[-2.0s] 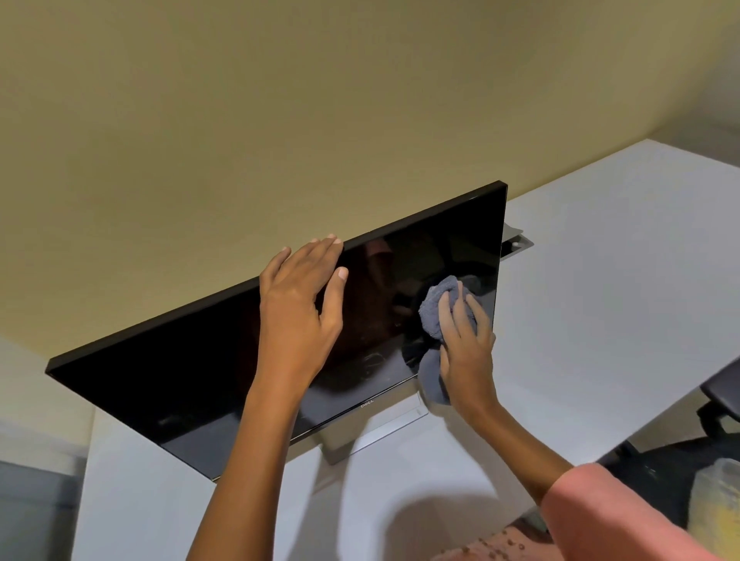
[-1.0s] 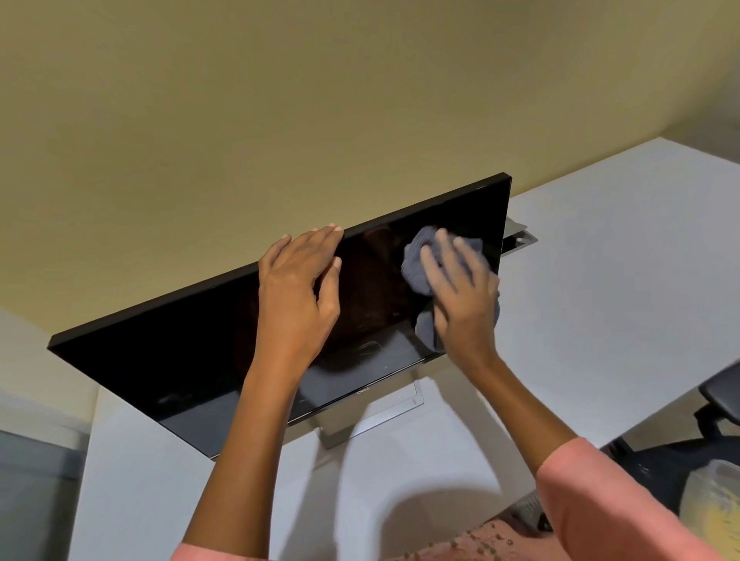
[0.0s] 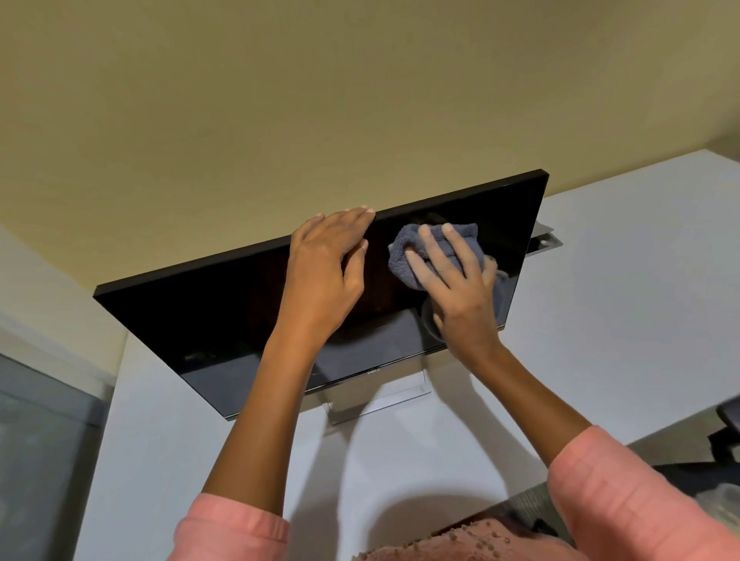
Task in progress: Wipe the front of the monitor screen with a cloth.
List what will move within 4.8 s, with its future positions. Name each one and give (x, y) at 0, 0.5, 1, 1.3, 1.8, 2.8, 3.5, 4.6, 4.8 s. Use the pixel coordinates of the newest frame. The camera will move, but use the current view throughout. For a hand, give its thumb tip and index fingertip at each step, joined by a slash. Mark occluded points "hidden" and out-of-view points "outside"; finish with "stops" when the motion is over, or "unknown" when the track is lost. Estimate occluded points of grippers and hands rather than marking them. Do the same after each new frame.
blue-grey cleaning cloth: (445, 264) (485, 274) (464, 302) (494, 270) (429, 304) (396, 273) (370, 281) (259, 331) (291, 337)
left hand: (360, 243)/(370, 212) (365, 243)/(370, 211) (366, 243)/(371, 210) (360, 245)/(370, 211) (313, 241)/(310, 220) (177, 278)/(178, 253) (117, 299)/(118, 269) (66, 314)/(119, 277) (61, 312)/(122, 278)
right hand: (447, 282)/(416, 249) (498, 277)/(493, 238) (473, 307)/(476, 261) (502, 270)/(525, 219) (431, 307)/(396, 299) (382, 272)/(350, 263) (351, 283)/(325, 278) (242, 348)/(213, 343) (276, 347)/(246, 340)

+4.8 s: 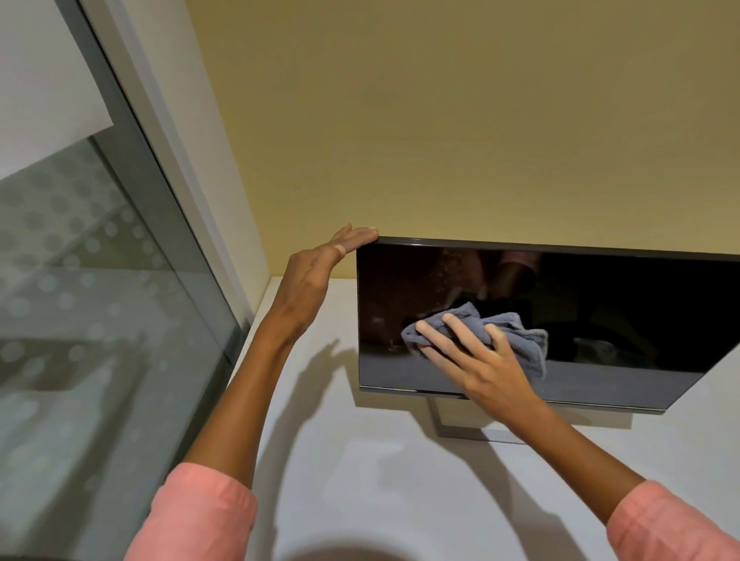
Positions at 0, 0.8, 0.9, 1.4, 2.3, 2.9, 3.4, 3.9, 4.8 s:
blue-grey cleaning cloth: (476, 338) (456, 329) (469, 300) (417, 314) (454, 364) (420, 381) (423, 356) (474, 381) (549, 361)
left hand: (340, 250)/(382, 238) (322, 235)/(360, 218) (322, 235)/(361, 219) (322, 235)/(361, 220) (322, 241)/(359, 221) (324, 242)/(359, 220) (335, 243)/(360, 216) (345, 245)/(359, 213) (369, 256)/(376, 232)
right hand: (458, 342)/(432, 326) (437, 331)/(414, 313) (444, 298)/(422, 284) (396, 321)/(375, 308) (432, 376)/(409, 360) (402, 403)/(371, 382) (397, 370)/(371, 353) (454, 398)/(427, 379) (523, 369)/(492, 353)

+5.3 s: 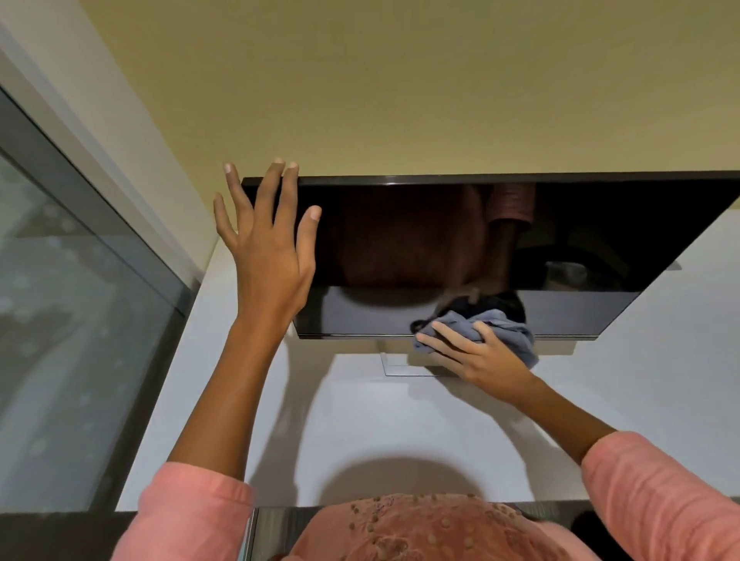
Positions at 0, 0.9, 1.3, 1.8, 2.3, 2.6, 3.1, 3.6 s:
blue-grey cleaning cloth: (478, 335) (550, 335) (559, 291) (614, 340) (568, 324) (614, 368) (516, 359) (543, 346)
left hand: (304, 205)/(290, 168) (445, 189)/(436, 162) (499, 189)/(492, 161) (507, 191)/(501, 164) (510, 192)/(507, 164) (512, 192)/(507, 165) (509, 197)/(508, 166) (508, 197)/(507, 166)
right hand: (456, 350)/(427, 337) (536, 348)/(500, 333) (541, 301)/(505, 287) (599, 348)/(559, 329) (562, 338)/(530, 315) (625, 364)/(644, 328) (536, 331)/(559, 324) (571, 329)/(594, 322)

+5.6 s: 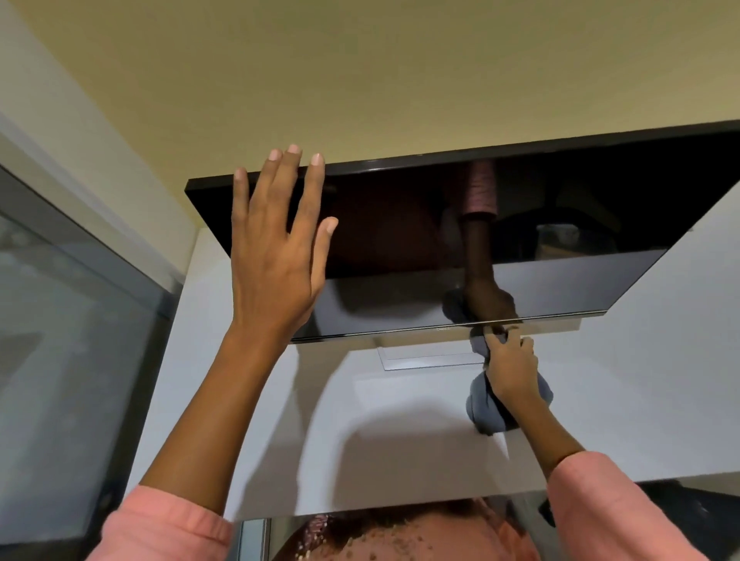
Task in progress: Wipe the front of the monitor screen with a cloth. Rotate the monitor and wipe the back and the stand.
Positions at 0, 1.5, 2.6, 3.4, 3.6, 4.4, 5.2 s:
black Dell monitor: (451, 243) (451, 243) (451, 243) (451, 243) (451, 243) (451, 260) (448, 286)
blue-grey cleaning cloth: (499, 393) (482, 397) (553, 403) (626, 367) stops
left hand: (318, 203)/(305, 151) (312, 192)/(310, 161) (354, 177)/(313, 158) (511, 182)/(435, 141) (516, 181)/(438, 151) (487, 197)/(430, 147) (420, 193)/(393, 145)
right hand: (485, 352)/(494, 334) (465, 394)/(461, 352) (525, 390)/(500, 347) (650, 275)/(641, 272) outside outside outside

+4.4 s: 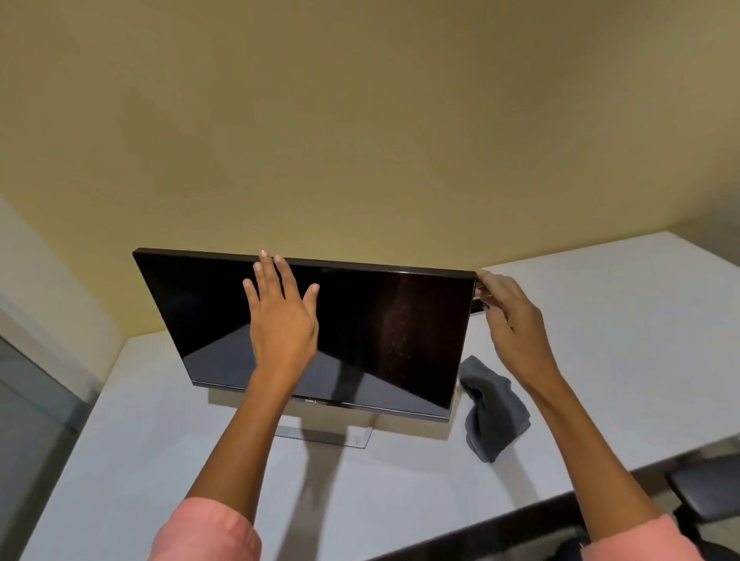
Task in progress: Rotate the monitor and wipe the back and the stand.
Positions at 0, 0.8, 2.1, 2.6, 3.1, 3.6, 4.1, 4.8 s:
black Dell monitor: (318, 335) (309, 353) (309, 366) (314, 360) (300, 357) (266, 349) (263, 347) (256, 331)
left hand: (310, 288)/(274, 261) (264, 288)/(251, 261) (337, 302)/(321, 286) (347, 300)/(350, 294) (313, 309)/(316, 331) (269, 324)/(259, 304) (289, 337)/(229, 311) (228, 329)/(187, 287)
right hand: (494, 308)/(473, 271) (452, 388)/(431, 340) (272, 288)/(228, 254) (285, 266)/(231, 252) (295, 255)/(238, 239) (301, 254)/(256, 226) (296, 252)/(252, 218) (315, 252)/(279, 221)

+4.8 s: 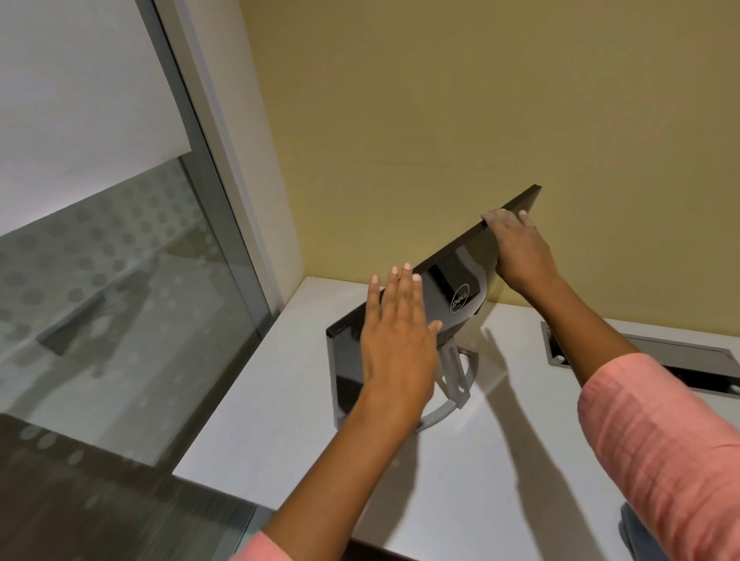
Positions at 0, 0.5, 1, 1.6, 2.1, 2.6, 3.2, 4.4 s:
black Dell monitor: (434, 312) (446, 290) (458, 283) (456, 280) (463, 278) (463, 278) (463, 278) (449, 275)
blue-grey cleaning cloth: (636, 536) hidden hidden hidden (681, 514) (645, 501) (385, 299) (347, 247)
left hand: (439, 307)/(416, 257) (404, 267)/(397, 230) (401, 242)/(402, 214) (413, 245)/(401, 216) (491, 323)/(481, 286) (453, 349)/(441, 312) (300, 233)/(305, 222) (296, 211)/(328, 212)
right hand: (515, 255)/(489, 213) (524, 261)/(517, 212) (525, 267)/(535, 217) (540, 290)/(541, 235) (627, 458)/(643, 437) (652, 492)/(635, 460) (393, 319)/(380, 288) (380, 273)/(369, 241)

